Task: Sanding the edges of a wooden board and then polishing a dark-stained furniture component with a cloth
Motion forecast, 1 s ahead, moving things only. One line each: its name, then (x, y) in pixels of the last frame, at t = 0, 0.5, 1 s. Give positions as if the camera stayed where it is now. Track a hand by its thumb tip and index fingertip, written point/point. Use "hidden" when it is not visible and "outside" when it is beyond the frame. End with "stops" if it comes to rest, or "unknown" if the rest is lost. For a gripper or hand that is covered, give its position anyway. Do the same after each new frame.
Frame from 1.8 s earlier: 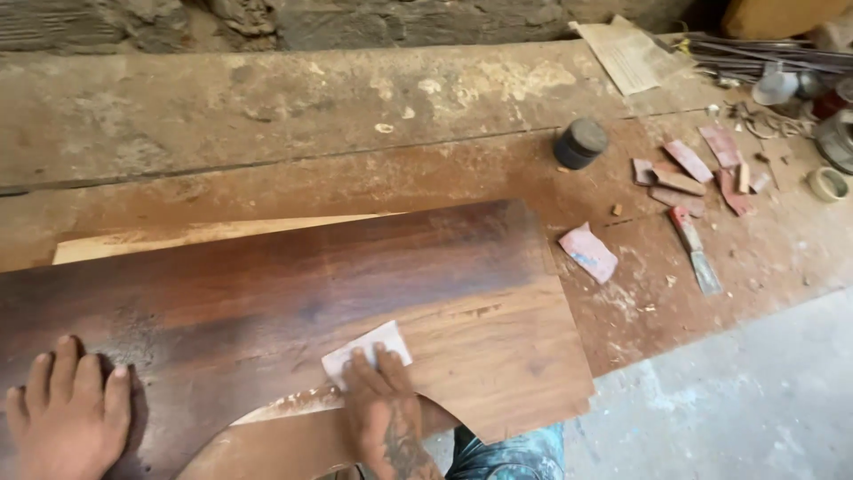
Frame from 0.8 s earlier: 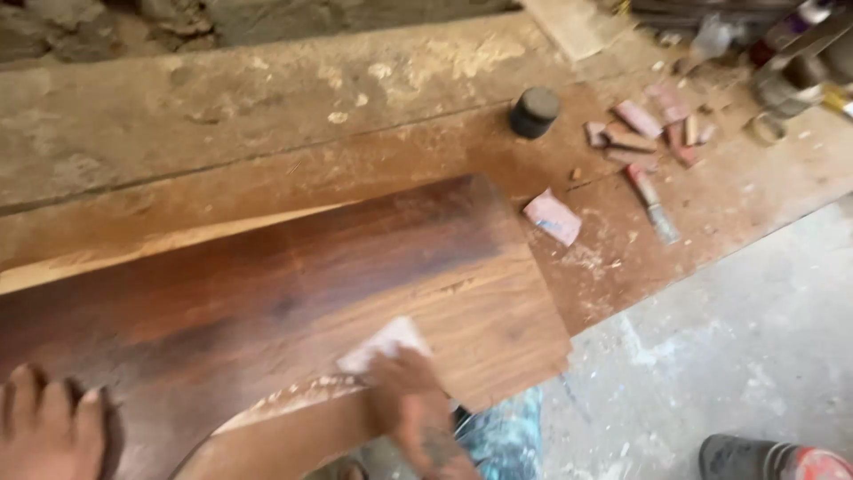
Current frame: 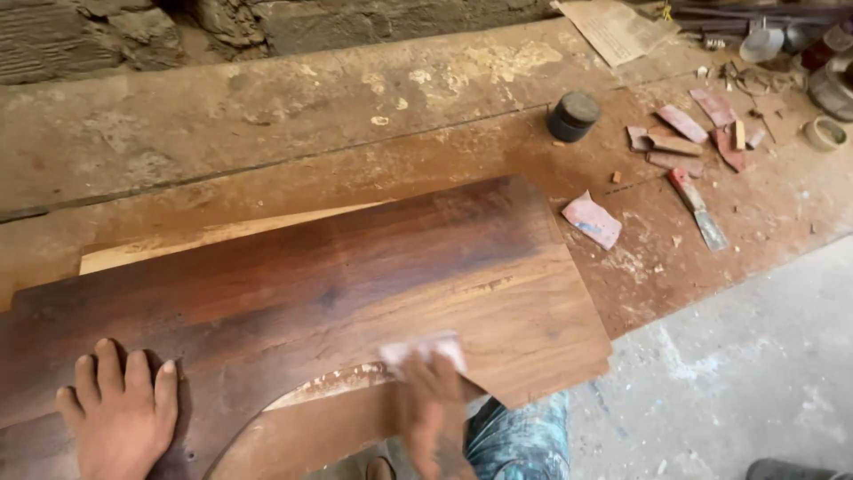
small white sanding sheet: (422, 353) (403, 374) hidden
right hand: (429, 392)/(409, 361) (405, 405)/(399, 384) (587, 407)/(588, 382)

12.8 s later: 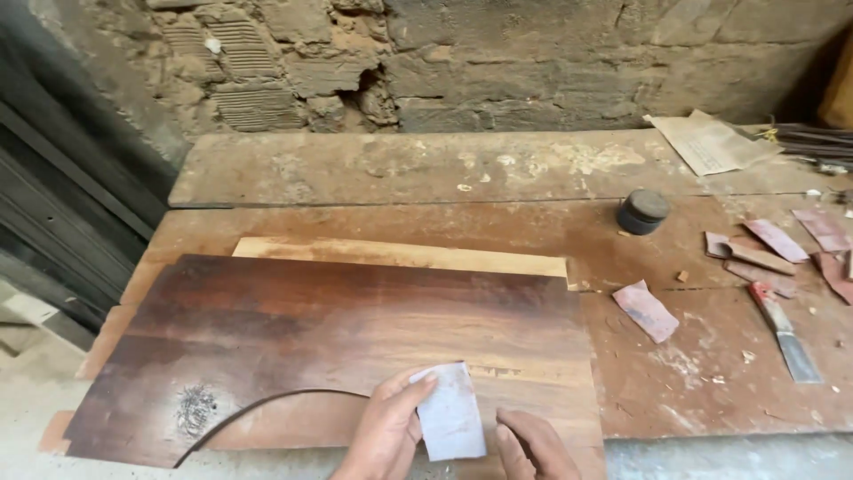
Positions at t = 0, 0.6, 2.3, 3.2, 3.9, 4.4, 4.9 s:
small white sanding sheet: (449, 411) (474, 418) (338, 322) (442, 303) (477, 322) (319, 316) (325, 313)
left hand: (439, 383)/(452, 372) (461, 399)/(466, 397) (363, 313)/(366, 302) (480, 300)/(484, 308) (510, 324)/(512, 326) (347, 298)/(339, 297) (348, 297)/(349, 311)
right hand: (501, 439)/(498, 416) (542, 445)/(537, 433) unknown

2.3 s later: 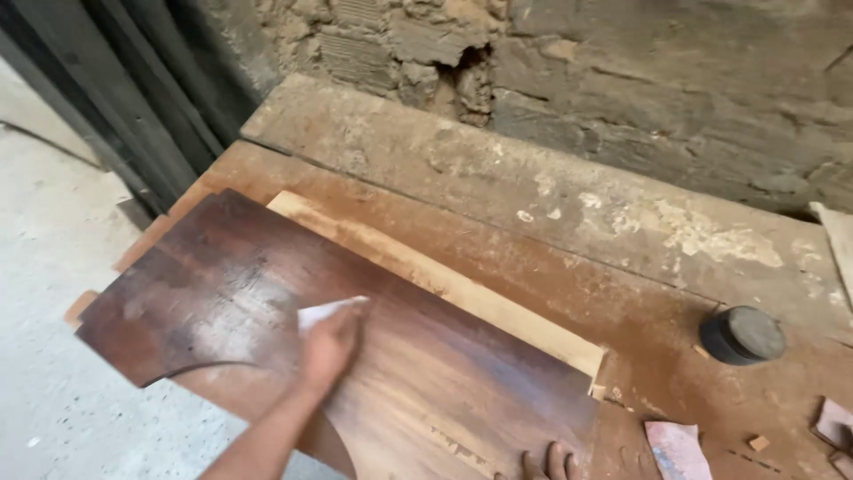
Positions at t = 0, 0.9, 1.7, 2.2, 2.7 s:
small white sanding sheet: (328, 315) (431, 348) (468, 377) (312, 302) (319, 301)
left hand: (355, 316)/(365, 304) (471, 365)/(477, 371) (502, 398)/(505, 399) (347, 294)/(343, 288) (348, 293)/(345, 307)

